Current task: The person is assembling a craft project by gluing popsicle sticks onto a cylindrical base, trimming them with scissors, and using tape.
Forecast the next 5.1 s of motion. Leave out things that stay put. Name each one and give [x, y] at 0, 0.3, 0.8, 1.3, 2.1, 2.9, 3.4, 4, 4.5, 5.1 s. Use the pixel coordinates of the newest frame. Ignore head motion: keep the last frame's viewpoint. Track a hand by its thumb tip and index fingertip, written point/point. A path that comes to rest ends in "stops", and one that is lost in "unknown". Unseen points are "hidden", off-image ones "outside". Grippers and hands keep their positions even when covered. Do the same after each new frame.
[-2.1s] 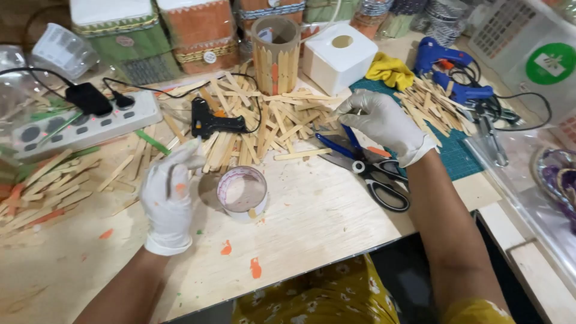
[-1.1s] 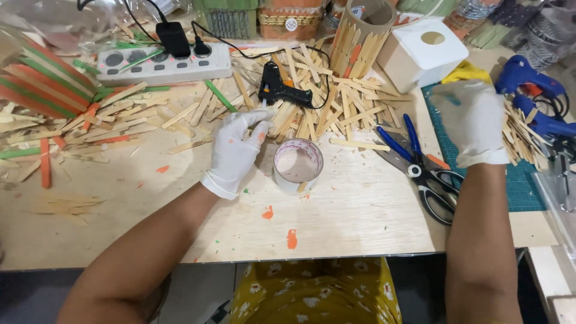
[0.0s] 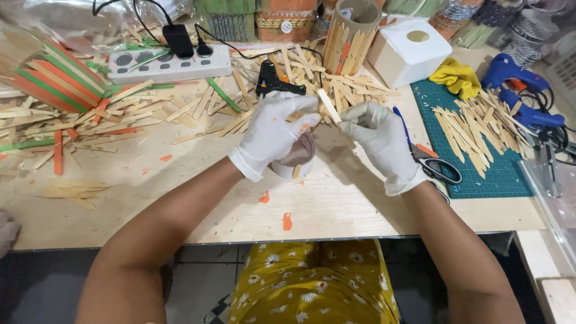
black and white scissors: [427, 168] [427, 168] [402, 157] [403, 159] [356, 95] [328, 121] [330, 121] stops
plain wooden popsicle stick: [330, 108] [320, 122] [300, 110] [297, 110] [289, 100] [306, 119] [313, 124] [314, 124] [313, 126] [283, 87]
left hand: [316, 119]/[317, 99] [327, 113]/[320, 101] [295, 112]/[309, 100] [294, 109]/[305, 101] [298, 101]/[298, 93] [314, 120]/[308, 103] [316, 127]/[312, 109] [318, 128]/[314, 108] [319, 127]/[313, 107] [284, 85]/[297, 82]
right hand: [335, 130]/[342, 117] [329, 130]/[332, 122] [418, 175]/[426, 162] [422, 184]/[427, 173] [351, 125]/[359, 119] [319, 156]/[331, 151] [323, 154]/[334, 157] [323, 149]/[336, 157] [318, 151]/[338, 156] [316, 148]/[332, 147]

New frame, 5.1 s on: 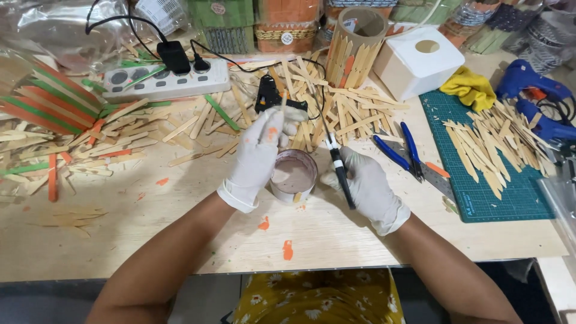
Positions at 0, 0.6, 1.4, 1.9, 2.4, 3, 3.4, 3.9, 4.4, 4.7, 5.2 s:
black and white scissors: [334, 148] [327, 150] [324, 155] [327, 152] [330, 151] [360, 134] [407, 114] [351, 131] [331, 148] stops
plain wooden popsicle stick: [282, 112] [287, 140] [297, 151] [301, 153] [302, 153] [325, 157] [327, 123] [306, 147] [309, 157] stops
left hand: [281, 111]/[296, 107] [303, 128]/[294, 116] [310, 142]/[299, 126] [311, 144]/[302, 129] [313, 145]/[303, 130] [323, 157]/[328, 149] [313, 137]/[306, 122] [313, 138]/[308, 132] [317, 146]/[310, 132] stops
right hand: [317, 175]/[335, 172] [313, 179]/[332, 174] [310, 181]/[323, 184] [318, 179]/[329, 182] [318, 179]/[335, 185] [329, 160]/[335, 152] [352, 133]/[361, 133] [332, 158]/[335, 156] [321, 179]/[331, 178] [321, 178]/[333, 178] [322, 180]/[335, 182]

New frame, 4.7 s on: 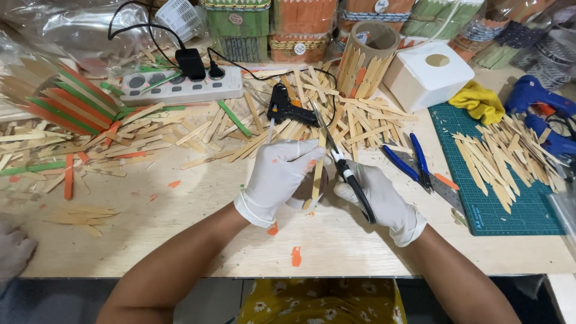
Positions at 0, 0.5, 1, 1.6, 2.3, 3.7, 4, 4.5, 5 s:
black and white scissors: [339, 159] [339, 159] [355, 143] [340, 162] [337, 163] [358, 153] [409, 122] [413, 138] [389, 147]
plain wooden popsicle stick: [319, 167] [319, 168] [302, 134] [306, 154] [314, 168] [323, 155] [345, 151] [348, 157] [336, 159]
left hand: [326, 153]/[320, 138] [325, 155]/[320, 140] [313, 132]/[320, 130] [315, 140]/[315, 132] [323, 154]/[318, 142] [321, 140]/[313, 128] [333, 156]/[325, 152] [311, 125]/[313, 131] [325, 172]/[328, 166]
right hand: [329, 187]/[340, 187] [330, 188]/[343, 191] [339, 168]/[345, 183] [330, 189]/[339, 185] [326, 195]/[340, 193] [327, 186]/[344, 185] [361, 155]/[370, 155] [366, 170]/[379, 158] [356, 177]/[368, 153]

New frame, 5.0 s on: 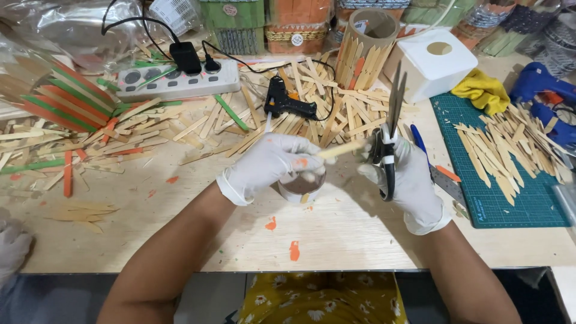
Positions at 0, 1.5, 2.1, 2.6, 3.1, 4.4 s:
black and white scissors: [389, 140] [339, 162] [340, 161] [343, 159] [341, 161] [340, 164]
plain wooden popsicle stick: [333, 152] [323, 126] [326, 126] [330, 130] stops
left hand: [322, 166]/[325, 160] [316, 149]/[311, 136] [317, 149]/[313, 138] [316, 150]/[314, 144] [322, 156]/[320, 148] [321, 158]/[317, 155]
right hand: [355, 170]/[367, 146] [319, 189]/[347, 199] [330, 198]/[349, 195] [337, 193]/[348, 183] [332, 196]/[345, 188] [320, 197]/[337, 187]

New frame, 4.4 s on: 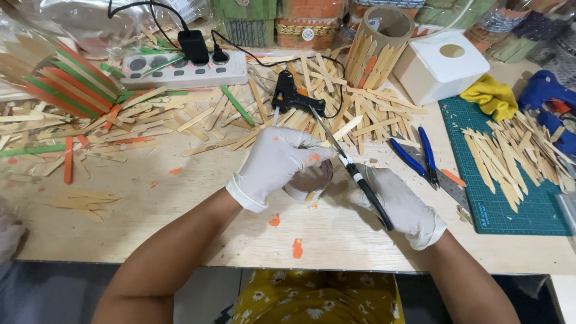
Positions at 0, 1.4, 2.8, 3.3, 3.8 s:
black and white scissors: [348, 163] [347, 157] [372, 138] [360, 146] [345, 161]
plain wooden popsicle stick: [340, 132] [321, 135] [327, 136] [335, 141] [326, 138]
left hand: [331, 156]/[327, 153] [326, 139]/[323, 126] [327, 135]/[333, 140] [335, 147]/[336, 139] [332, 144]/[322, 134]
right hand: [328, 195]/[343, 185] [338, 191]/[348, 183] [354, 162]/[353, 178] [338, 174]/[349, 187] [332, 191]/[349, 189]

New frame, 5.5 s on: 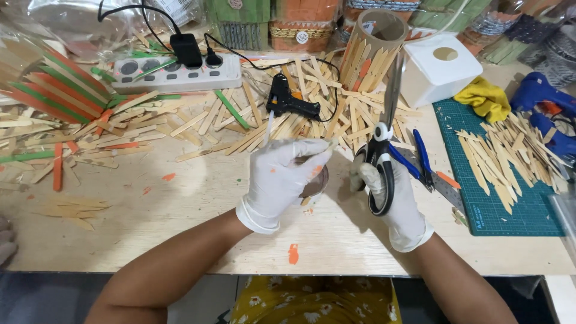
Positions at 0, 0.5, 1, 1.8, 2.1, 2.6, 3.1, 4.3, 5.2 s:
black and white scissors: [382, 136] [395, 142] [345, 165] [337, 169] [338, 171] [376, 140] [445, 123] [399, 125] [376, 126]
plain wooden popsicle stick: [329, 148] [347, 171] [319, 144] [323, 148] [324, 149] [327, 150] hidden [360, 204] [360, 204]
roll of tape: [308, 182] [308, 182] [308, 182] [308, 182] [308, 182] [308, 182] [308, 182] [308, 182] [340, 169]
left hand: [328, 155]/[322, 143] [340, 164]/[340, 160] [325, 149]/[313, 139] [327, 155]/[316, 144] [331, 157]/[318, 145] [334, 157]/[322, 146] [357, 222]/[356, 218] [151, 135]/[173, 126] [174, 95]/[180, 69]
right hand: [355, 164]/[354, 171] [346, 172]/[357, 168] [330, 198]/[339, 194] [326, 199]/[338, 202] [321, 200]/[337, 202] [343, 162]/[349, 179] [418, 122]/[423, 137] [378, 146]/[391, 154] [365, 159]/[376, 163]

